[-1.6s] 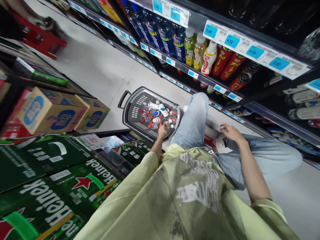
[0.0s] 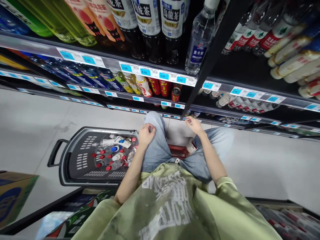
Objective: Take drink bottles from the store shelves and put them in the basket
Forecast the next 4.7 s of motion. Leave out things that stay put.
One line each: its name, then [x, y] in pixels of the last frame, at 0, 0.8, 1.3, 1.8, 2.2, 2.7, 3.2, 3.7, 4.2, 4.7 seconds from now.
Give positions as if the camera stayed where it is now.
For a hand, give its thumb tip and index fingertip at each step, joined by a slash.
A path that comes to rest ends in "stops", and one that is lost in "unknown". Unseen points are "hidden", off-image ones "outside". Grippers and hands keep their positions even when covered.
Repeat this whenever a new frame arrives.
clear bottle with white illustrated label: [223, 100] [225, 104] [226, 107] [205, 120] [185, 132] [185, 132] [187, 133] stops
left hand: [154, 128]/[153, 129] [152, 128]/[152, 129] [153, 127]/[154, 128] [177, 146]/[175, 138] [182, 149]/[179, 141] [172, 137]/[178, 144] [180, 144]/[178, 138] [180, 144]/[177, 139] [180, 146]/[178, 139] [176, 139]/[180, 145]

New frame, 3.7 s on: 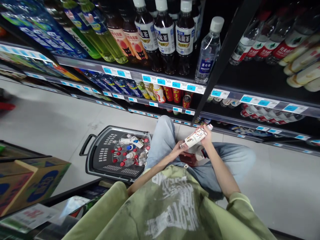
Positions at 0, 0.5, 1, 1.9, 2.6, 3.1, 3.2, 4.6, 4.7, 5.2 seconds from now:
left hand: [187, 148]/[185, 143] [187, 150]/[186, 143] [184, 142]/[188, 150] [184, 144]/[189, 150] [181, 140]/[187, 150] [187, 146]/[185, 142] [184, 142]/[187, 147] [189, 151]/[192, 157] [188, 149]/[192, 155] [187, 149]/[188, 146]
right hand: [203, 123]/[203, 128] [203, 123]/[203, 128] [204, 123]/[204, 128] [205, 123]/[206, 127] [203, 123]/[205, 127] [202, 122]/[204, 127] [202, 122]/[204, 127] [200, 123]/[203, 129] [201, 122]/[203, 128] [196, 122]/[197, 126]

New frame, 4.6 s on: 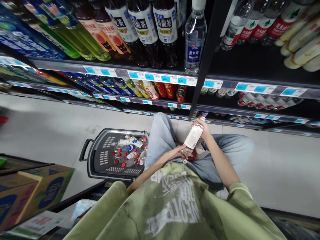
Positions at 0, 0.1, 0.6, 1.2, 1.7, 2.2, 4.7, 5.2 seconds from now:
clear bottle with white illustrated label: [194, 136] [194, 136] [188, 134] [182, 131] [169, 134] [156, 145] [139, 157] [140, 157]
left hand: [187, 146]/[190, 152] [186, 145]/[190, 150] [185, 145]/[186, 142] [175, 138]/[184, 141] [171, 140]/[175, 143] [165, 142]/[164, 144] [140, 166]/[142, 163] unknown
right hand: [195, 117]/[199, 123] [196, 117]/[199, 122] [192, 117]/[193, 120] [188, 114]/[188, 120] [171, 135]/[171, 131] [168, 157]/[164, 143] [178, 137]/[177, 134] [178, 136]/[177, 132]

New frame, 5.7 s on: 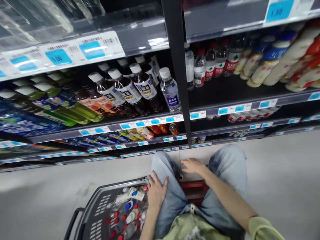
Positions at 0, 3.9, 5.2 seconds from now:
water bottle with red cap and red label: hidden [197, 192] outside
left hand: [162, 177]/[154, 171] [201, 214]/[197, 198] [126, 237]/[124, 236]
right hand: [184, 171]/[182, 166] [200, 172]/[201, 177] outside/[121, 221]

